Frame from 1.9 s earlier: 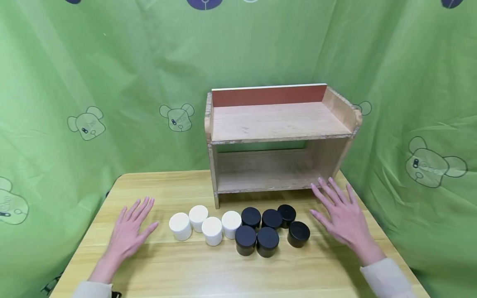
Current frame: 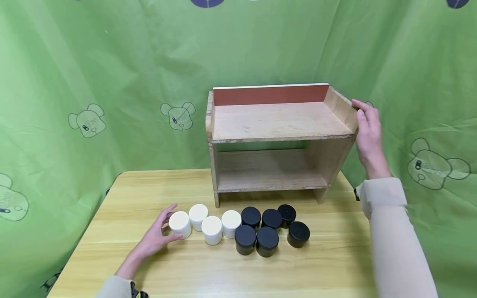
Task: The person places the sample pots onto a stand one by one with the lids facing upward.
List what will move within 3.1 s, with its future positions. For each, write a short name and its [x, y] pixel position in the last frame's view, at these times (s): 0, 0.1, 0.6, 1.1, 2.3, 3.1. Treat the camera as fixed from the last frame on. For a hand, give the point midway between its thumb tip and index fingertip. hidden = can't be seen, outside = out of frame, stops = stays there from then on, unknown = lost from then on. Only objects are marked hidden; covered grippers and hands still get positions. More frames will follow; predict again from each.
white sample pot: [180, 224] [180, 224] [180, 224] [180, 225] [179, 175] [177, 120]
left hand: [192, 219] [193, 219] [194, 220] [194, 220] [193, 171] [190, 118]

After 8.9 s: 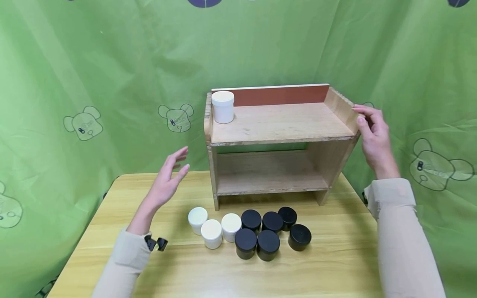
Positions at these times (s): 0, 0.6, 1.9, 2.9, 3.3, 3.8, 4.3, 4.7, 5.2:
white sample pot: [198, 220] [198, 220] [198, 220] [194, 206] [193, 191] [195, 178] [203, 160] [208, 139] [215, 119]
left hand: [200, 156] [205, 199] [211, 214] [207, 201] [206, 188] [207, 176] [213, 160] [218, 137] [225, 115]

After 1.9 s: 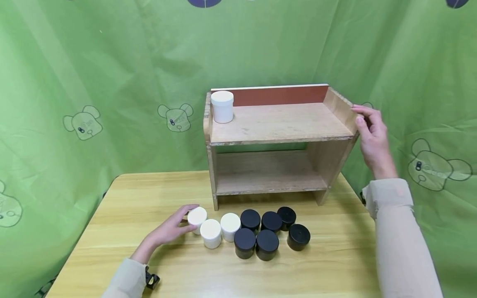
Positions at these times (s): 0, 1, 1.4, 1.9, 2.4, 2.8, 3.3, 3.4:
white sample pot: [198, 219] [193, 205] [193, 191] [194, 178] [202, 160] [207, 138] [214, 118] [217, 116]
left hand: [210, 214] [206, 200] [206, 187] [206, 176] [212, 159] [217, 137] [225, 115] [227, 113]

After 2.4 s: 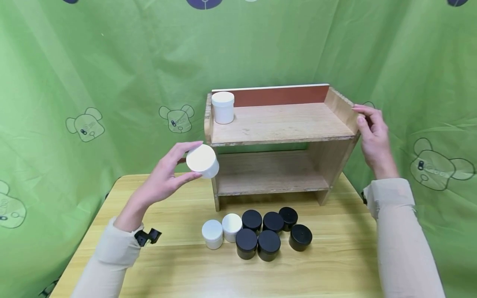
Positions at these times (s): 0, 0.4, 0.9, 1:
white sample pot: [203, 161] [208, 139] [215, 119] [217, 117]
left hand: [213, 160] [218, 138] [225, 116] [227, 113]

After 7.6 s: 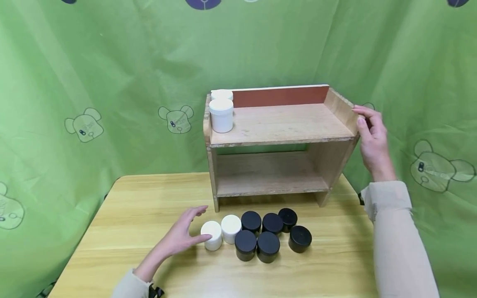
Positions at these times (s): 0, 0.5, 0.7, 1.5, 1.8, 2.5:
white sample pot: [212, 235] [212, 235] [212, 235] [211, 231] [209, 224] [217, 193]
left hand: [221, 219] [223, 227] [223, 229] [223, 226] [221, 219] [228, 191]

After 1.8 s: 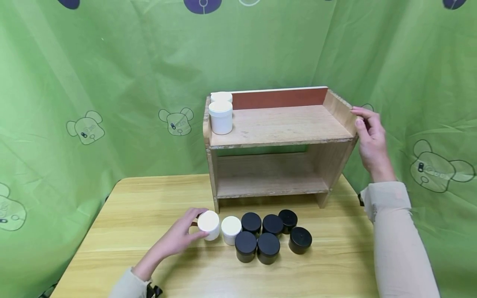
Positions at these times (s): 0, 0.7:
white sample pot: [209, 225] [216, 194]
left hand: [221, 221] [227, 192]

